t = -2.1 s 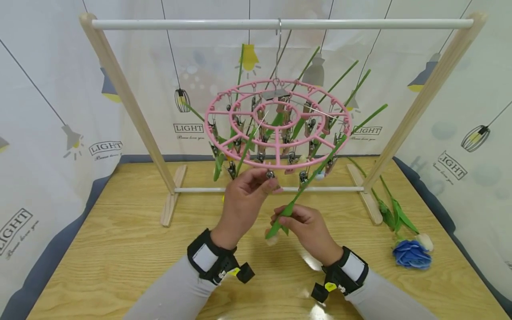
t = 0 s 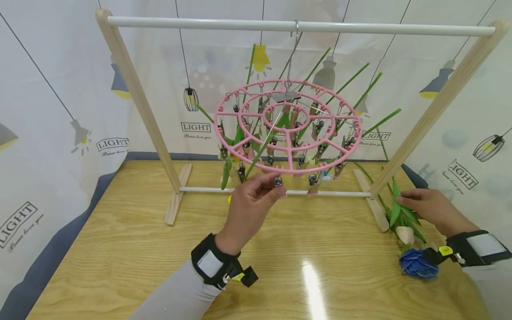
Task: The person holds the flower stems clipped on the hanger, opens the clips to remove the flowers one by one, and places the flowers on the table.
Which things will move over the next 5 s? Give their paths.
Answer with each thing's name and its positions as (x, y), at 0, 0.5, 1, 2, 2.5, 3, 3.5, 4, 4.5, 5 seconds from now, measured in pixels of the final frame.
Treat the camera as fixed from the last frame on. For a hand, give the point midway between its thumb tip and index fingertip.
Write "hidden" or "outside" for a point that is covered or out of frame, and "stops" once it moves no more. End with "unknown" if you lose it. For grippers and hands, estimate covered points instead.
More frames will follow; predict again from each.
cream tulip: (397, 208) (388, 219) (386, 220) (389, 223) (400, 227) stops
yellow tulip: (249, 172) (249, 172) (249, 172) (249, 172) (249, 172) (249, 172) (249, 172) (290, 193) (295, 194) (299, 193)
left hand: (283, 183) (283, 182) (285, 183) (224, 159) (237, 150) (247, 154) (257, 156) (264, 159) (262, 161) (275, 194)
right hand: (394, 194) (381, 207) (379, 210) (380, 209) (359, 204) (313, 213) (275, 204) (268, 201) (272, 199) (274, 201)

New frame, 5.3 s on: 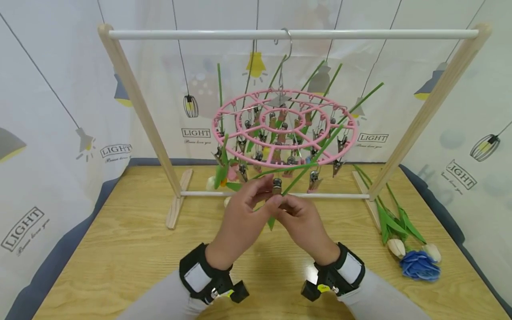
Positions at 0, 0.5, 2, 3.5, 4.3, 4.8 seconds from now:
yellow tulip: (286, 190) (291, 188) (289, 196) (368, 181) (370, 201) (369, 210)
right hand: (269, 204) (269, 204) (270, 212) (357, 183) (364, 198) (364, 203)

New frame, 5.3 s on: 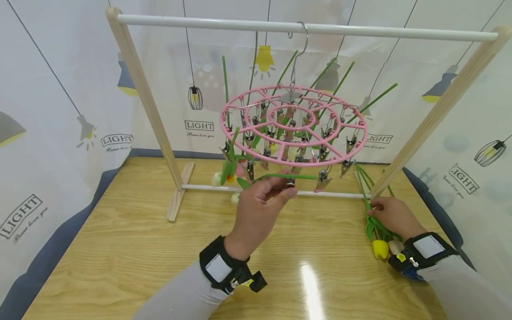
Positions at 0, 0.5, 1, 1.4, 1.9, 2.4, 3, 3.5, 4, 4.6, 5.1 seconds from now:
yellow tulip: (370, 213) (372, 216) (392, 222) stops
white tulip with curved stem: (256, 180) (256, 180) (256, 180) (256, 180) (290, 188) (301, 187) (304, 187) stops
left hand: (294, 186) (273, 183) (242, 155) (247, 144) (260, 150) (269, 151) (266, 156) (292, 180) (296, 175) stops
right hand: (363, 206) (363, 207) (329, 199) (288, 205) (275, 198) (279, 194) (282, 194) (285, 196) stops

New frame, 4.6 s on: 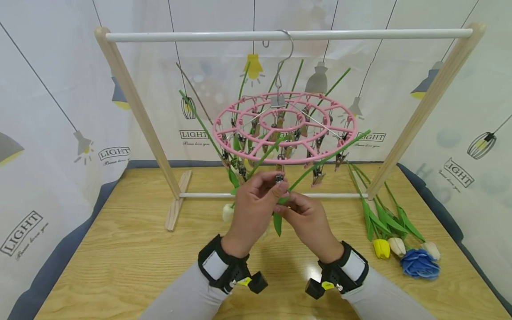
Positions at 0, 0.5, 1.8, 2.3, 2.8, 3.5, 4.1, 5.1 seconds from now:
white tulip with curved stem: (290, 188) (291, 188) (310, 197) (338, 188) (350, 191) (354, 205) stops
left hand: (286, 179) (286, 179) (289, 177) (288, 180) (289, 181) (289, 180) (291, 180) (240, 170)
right hand: (275, 202) (275, 201) (296, 208) (328, 196) (343, 195) (349, 203) stops

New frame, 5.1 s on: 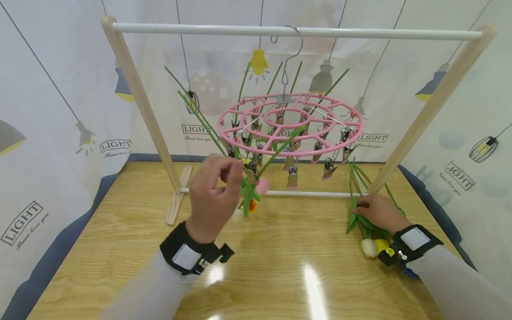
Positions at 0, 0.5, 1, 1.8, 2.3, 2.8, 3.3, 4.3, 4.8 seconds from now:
white tulip: (255, 180) (255, 180) (255, 180) (255, 180) (255, 180) (300, 185) (302, 187) stops
left hand: (244, 166) (230, 140) (230, 140) (243, 147) (257, 151) (268, 154) (276, 157) (288, 172) (305, 178)
right hand: (349, 205) (349, 204) (352, 200) (326, 201) (309, 203) (292, 196) (288, 192) (291, 196) (292, 195)

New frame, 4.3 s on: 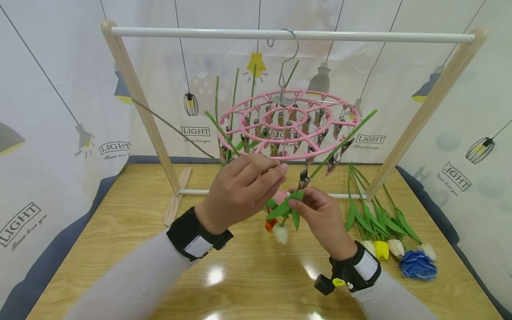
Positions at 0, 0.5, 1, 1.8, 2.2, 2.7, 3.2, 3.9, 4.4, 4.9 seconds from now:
white tulip: (301, 190) (302, 188) (303, 186) (300, 188) (301, 188) (305, 195) (316, 193) (355, 184) (346, 203) (342, 211)
left hand: (285, 173) (302, 178) (307, 176) (301, 177) (300, 177) (298, 169) (298, 170) stops
right hand: (289, 197) (290, 196) (289, 195) (288, 197) (287, 199) (292, 205) (305, 200) (345, 188) (341, 203) (338, 207)

